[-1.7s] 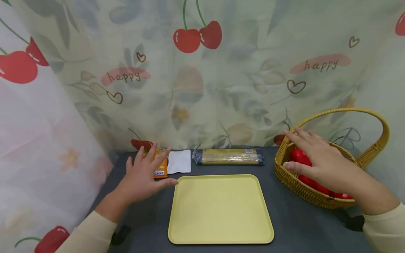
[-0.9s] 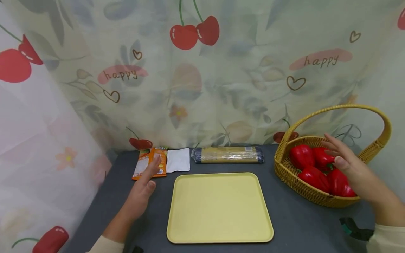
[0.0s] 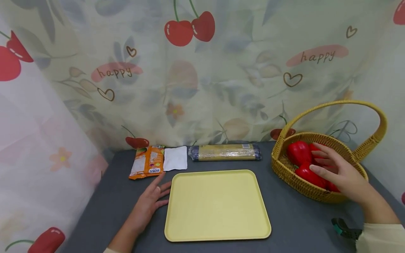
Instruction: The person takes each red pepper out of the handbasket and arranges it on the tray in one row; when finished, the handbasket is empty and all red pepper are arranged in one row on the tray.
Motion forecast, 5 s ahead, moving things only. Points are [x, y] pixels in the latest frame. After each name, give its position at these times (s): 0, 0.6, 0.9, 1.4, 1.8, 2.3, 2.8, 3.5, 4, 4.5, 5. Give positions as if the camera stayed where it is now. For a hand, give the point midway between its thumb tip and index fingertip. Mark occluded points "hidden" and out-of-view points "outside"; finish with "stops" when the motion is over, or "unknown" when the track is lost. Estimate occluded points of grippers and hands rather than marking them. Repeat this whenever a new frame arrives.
red bell pepper: [311, 176] [310, 174] [309, 173] [305, 167] [305, 163] [305, 159] [298, 157] [264, 169] [253, 177] [241, 181] [217, 181]
left hand: [165, 176] [173, 187] [173, 188] stops
right hand: [308, 154] [298, 162] [297, 165] [299, 157] [302, 156] [302, 153] [298, 153] [265, 167] [254, 173] [242, 177] [219, 176]

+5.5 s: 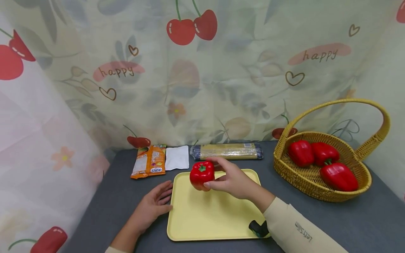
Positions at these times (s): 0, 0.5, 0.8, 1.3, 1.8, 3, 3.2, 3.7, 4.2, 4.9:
red bell pepper: [202, 176] [192, 178] [188, 176] [182, 173] stops
right hand: [205, 170] [193, 172] [190, 170] [185, 167] [183, 167] [197, 156] [208, 157] [244, 153] [281, 143] [318, 135]

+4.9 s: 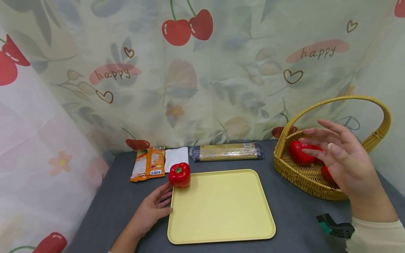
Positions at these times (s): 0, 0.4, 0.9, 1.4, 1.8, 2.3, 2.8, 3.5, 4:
red bell pepper: [331, 174] [331, 174] [331, 174] [331, 174] [331, 174] [339, 176] [331, 174] [328, 163] [325, 156]
right hand: [318, 133] [338, 128] [355, 129] [354, 136] [341, 143] [325, 152] [320, 159] [325, 154] [321, 149]

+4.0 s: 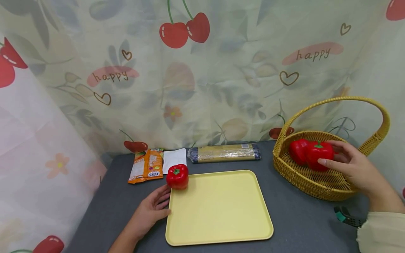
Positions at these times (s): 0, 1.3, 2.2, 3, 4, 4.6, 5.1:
red bell pepper: [320, 156] [299, 152] [270, 160] [245, 170] [209, 171] [202, 174] [199, 174]
right hand: [317, 150] [298, 149] [271, 157] [246, 167] [212, 167] [204, 171] [201, 170]

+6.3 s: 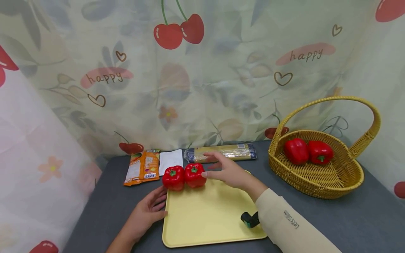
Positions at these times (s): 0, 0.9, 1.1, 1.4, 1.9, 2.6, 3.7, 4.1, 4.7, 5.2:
red bell pepper: [296, 151] [296, 151] [296, 151] [296, 151] [296, 151] [296, 151] [291, 152] [289, 155] [289, 158] [289, 154]
right hand: [203, 162] [245, 143] [256, 139] [272, 135] [296, 128] [303, 130] [286, 147] [284, 150] [285, 149] [286, 145]

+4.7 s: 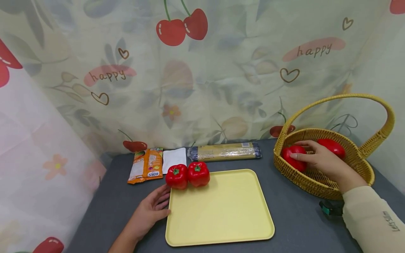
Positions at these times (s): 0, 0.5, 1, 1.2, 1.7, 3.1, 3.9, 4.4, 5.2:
red bell pepper: [295, 157] [295, 154] [296, 150] [297, 149] [298, 148] [264, 155] [239, 155] [229, 159] [222, 170]
right hand: [291, 148] [292, 144] [294, 143] [296, 143] [297, 143] [265, 151] [240, 151] [230, 155] [222, 164]

